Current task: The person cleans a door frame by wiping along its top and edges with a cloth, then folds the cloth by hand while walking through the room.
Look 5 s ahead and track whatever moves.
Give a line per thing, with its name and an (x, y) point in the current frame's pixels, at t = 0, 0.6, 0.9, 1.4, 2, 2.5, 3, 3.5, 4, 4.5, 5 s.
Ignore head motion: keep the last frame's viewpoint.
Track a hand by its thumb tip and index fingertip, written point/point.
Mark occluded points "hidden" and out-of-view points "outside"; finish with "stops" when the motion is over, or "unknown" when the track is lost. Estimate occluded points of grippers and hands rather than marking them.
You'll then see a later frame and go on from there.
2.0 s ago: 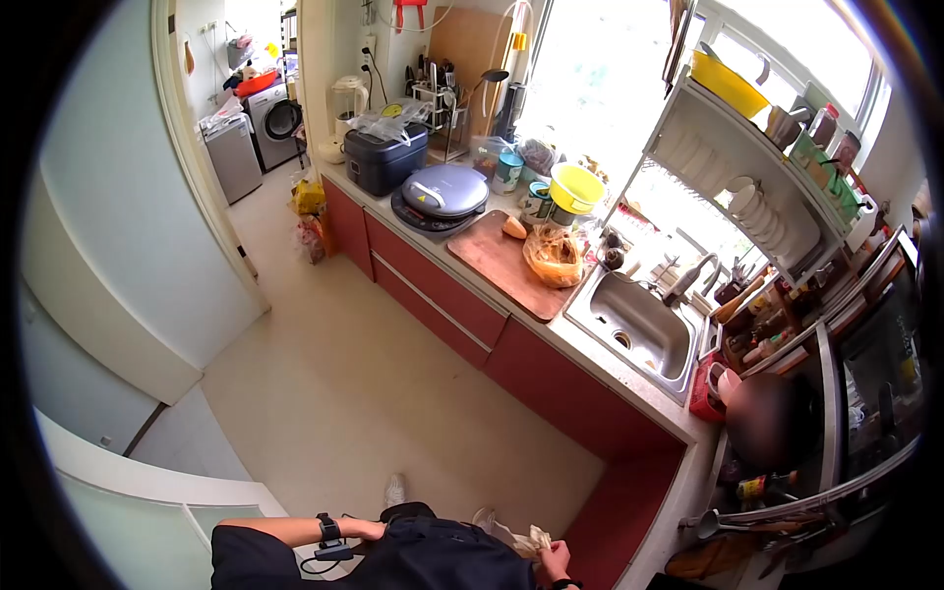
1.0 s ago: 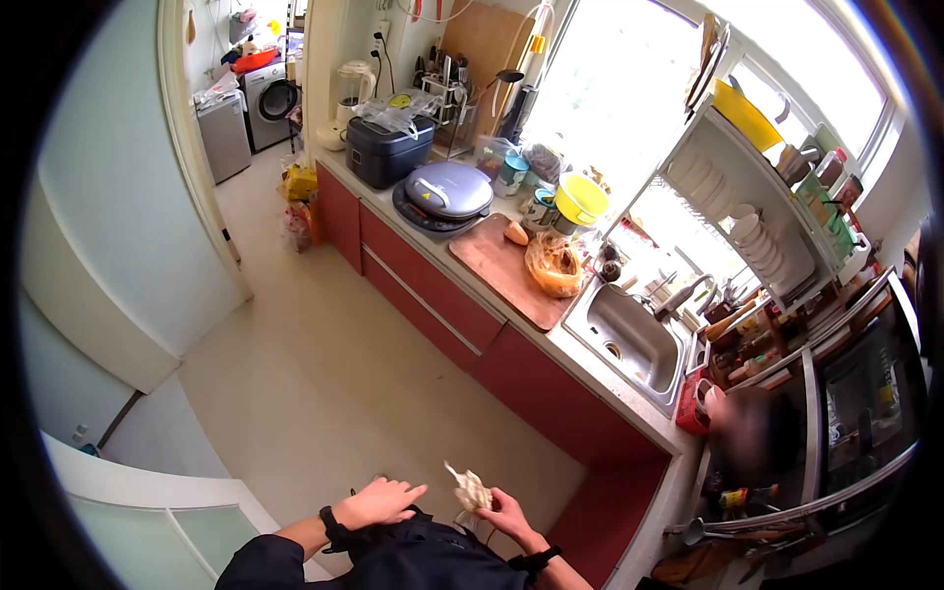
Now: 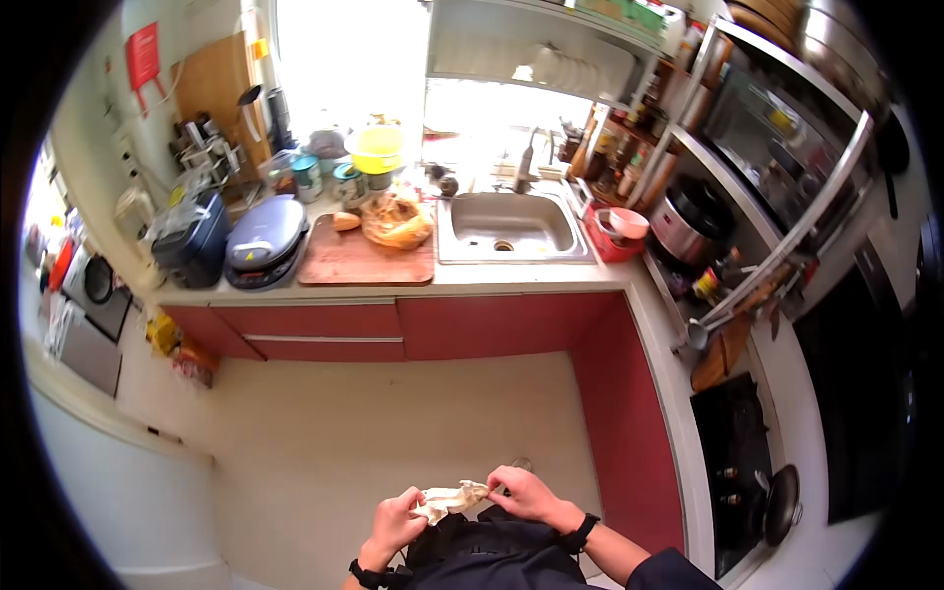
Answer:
cream cleaning cloth: (451, 500) (471, 479) (539, 473) (636, 416) (670, 373) (618, 308) (593, 289) (631, 396) (613, 577) outside hidden
left hand: (424, 514)/(420, 503) (509, 500)/(496, 497) (532, 490)/(515, 484) (606, 421)/(597, 420) (648, 366)/(646, 363) (600, 292)/(598, 293) (585, 276)/(587, 274) (631, 366)/(631, 365) (626, 536)/(642, 534) outside outside
right hand: (490, 495)/(492, 487) (515, 500)/(511, 487) (578, 467)/(573, 466) (670, 425)/(666, 428) (700, 391)/(698, 384) (645, 333)/(644, 329) (627, 318)/(628, 315) (631, 429)/(638, 426) outside outside unknown

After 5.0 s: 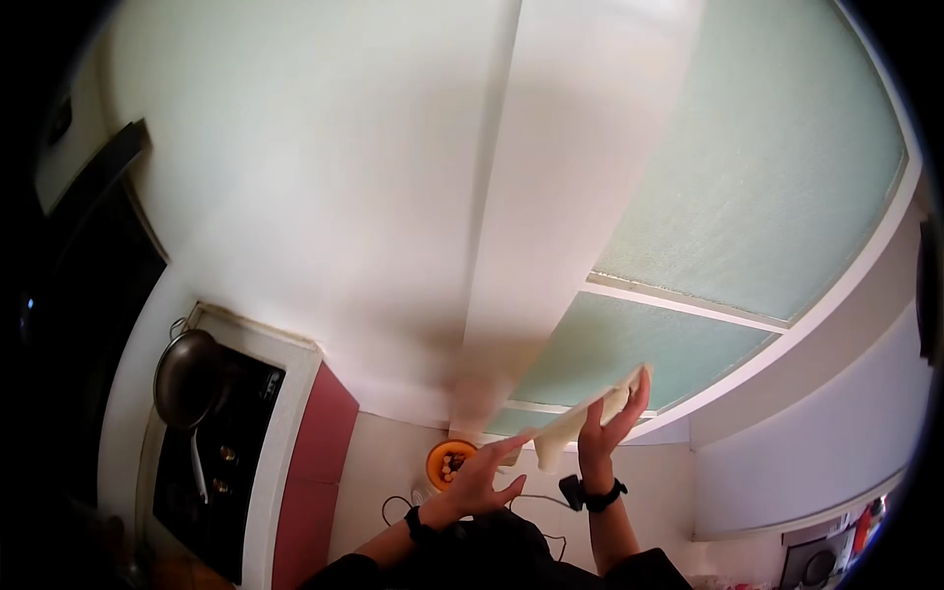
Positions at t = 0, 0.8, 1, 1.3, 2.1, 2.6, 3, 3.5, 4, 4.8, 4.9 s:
cream cleaning cloth: (569, 426) (573, 309) (649, 317) (713, 329) (683, 322) (595, 326) (561, 323) (618, 307) (653, 306) (615, 306) (629, 308)
left hand: (524, 478)/(523, 437) (552, 339)/(535, 286) (630, 335)/(623, 292) (705, 339)/(709, 306) (686, 335)/(694, 300) (579, 362)/(577, 313) (550, 372)/(547, 325) (613, 369)/(612, 325) (651, 340)/(636, 317) (611, 337)/(611, 310) (623, 338)/(624, 311)
right hand: (599, 396)/(643, 372) (637, 321)/(671, 299) (702, 328)/(726, 311) (756, 337)/(773, 323) (710, 337)/(735, 318) (626, 315)/(660, 297) (573, 315)/(607, 291) (605, 322)/(630, 297) (634, 329)/(659, 301) (599, 317)/(624, 291) (611, 317)/(636, 292)

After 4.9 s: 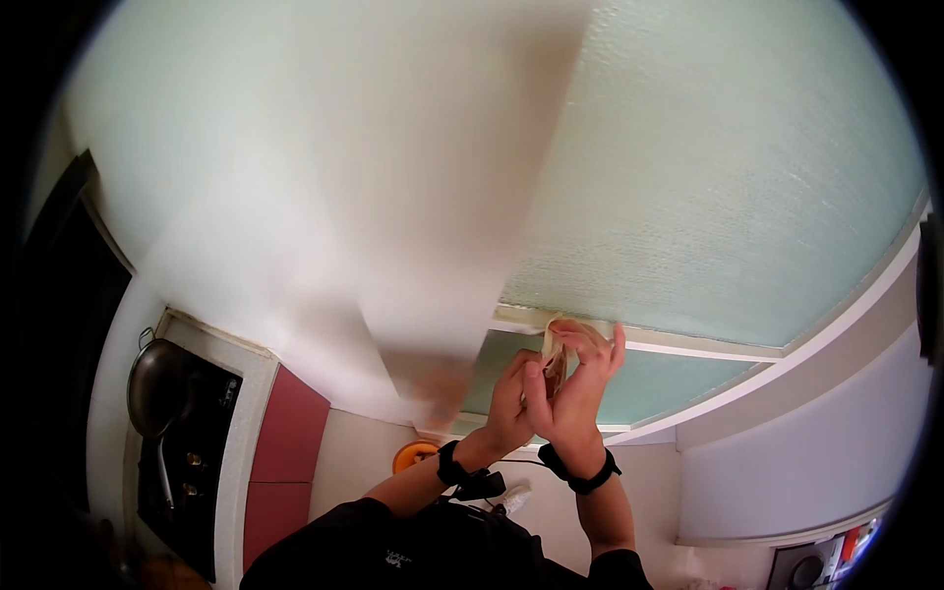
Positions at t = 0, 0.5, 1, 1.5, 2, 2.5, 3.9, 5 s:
cream cleaning cloth: (558, 351) (589, 357) (551, 362) (620, 385) (712, 401) (656, 389) (542, 387) (509, 370)
left hand: (552, 386)/(555, 352) (579, 391)/(583, 351) (540, 390)/(537, 358) (626, 413)/(649, 402) (699, 422)/(709, 383) (657, 399)/(661, 390) (556, 425)/(551, 392) (554, 436)/(534, 381)
right hand: (529, 366)/(562, 336) (560, 369)/(598, 340) (545, 369)/(571, 342) (631, 431)/(630, 411) (721, 428)/(721, 393) (680, 364)/(684, 355) (561, 346)/(560, 326) (525, 354)/(526, 319)

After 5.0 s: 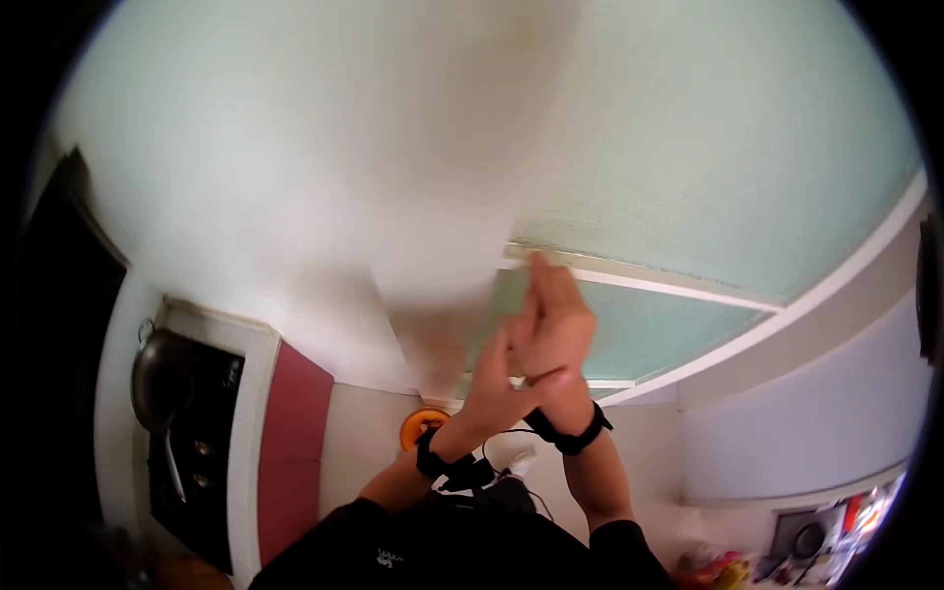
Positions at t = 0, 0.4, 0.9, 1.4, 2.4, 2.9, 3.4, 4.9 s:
cream cleaning cloth: (524, 310) (618, 297) (761, 316) (758, 310) (520, 269) (615, 279) (733, 305) (495, 289)
left hand: (572, 376)/(549, 320) (645, 378)/(619, 318) (760, 378)/(758, 339) (746, 367)/(743, 325) (539, 361)/(519, 296) (642, 358)/(623, 309) (738, 367)/(736, 327) (517, 363)/(494, 297)
right hand: (539, 292)/(539, 256) (617, 318)/(624, 278) (766, 327)/(771, 307) (751, 319)/(765, 302) (511, 296)/(533, 251) (620, 308)/(630, 269) (737, 312)/(736, 307) (481, 297)/(510, 253)

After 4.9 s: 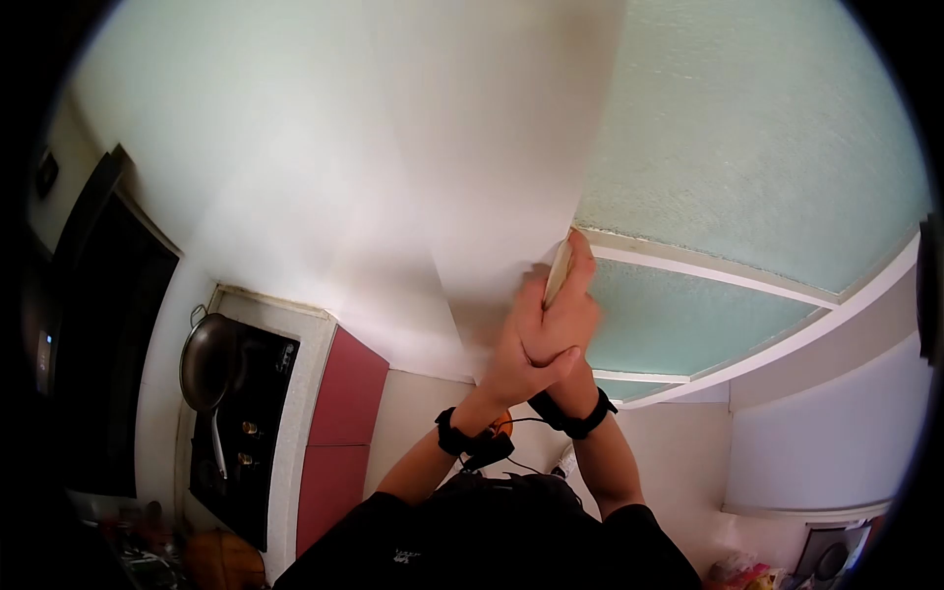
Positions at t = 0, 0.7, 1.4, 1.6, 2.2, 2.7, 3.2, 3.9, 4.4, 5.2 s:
cream cleaning cloth: (558, 273) (661, 273) (742, 288) (756, 293) (738, 317) (590, 280) (737, 312) (832, 340) (778, 354) (684, 385)
left hand: (577, 351)/(556, 281) (697, 343)/(669, 293) (768, 346)/(740, 295) (773, 349)/(757, 306) (723, 371)/(717, 313) (586, 350)/(556, 298) (724, 369)/(715, 331) (815, 359)/(820, 320) (760, 377)/(774, 351) (670, 409)/(680, 379)
right hand: (543, 282)/(573, 236) (666, 295)/(673, 253) (743, 301)/(755, 269) (759, 303)/(772, 273) (726, 313)/(749, 295) (552, 297)/(583, 255) (717, 325)/(743, 293) (831, 353)/(854, 353) (782, 362)/(797, 359) (686, 394)/(696, 379)

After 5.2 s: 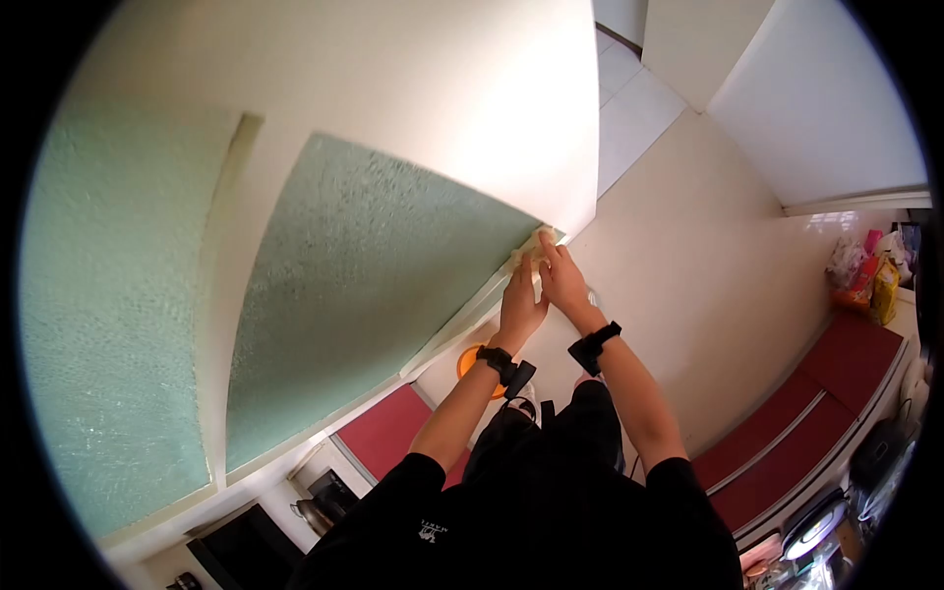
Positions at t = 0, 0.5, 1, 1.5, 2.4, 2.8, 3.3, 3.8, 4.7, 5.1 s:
cream cleaning cloth: (534, 255) (460, 330) (403, 402) (428, 427) (439, 434) (449, 441) (479, 431) (628, 393) (776, 326) (786, 259)
left hand: (547, 293)/(524, 253) (459, 372)/(445, 338) (411, 419)/(404, 403) (416, 435)/(416, 437) (426, 445)/(426, 444) (441, 447)/(440, 445) (471, 434)/(470, 431) (608, 400)/(606, 396) (781, 316)/(779, 314) (771, 245)/(763, 242)
right hand: (545, 265)/(544, 233) (458, 339)/(467, 305) (409, 418)/(403, 391) outside outside outside outside outside unknown

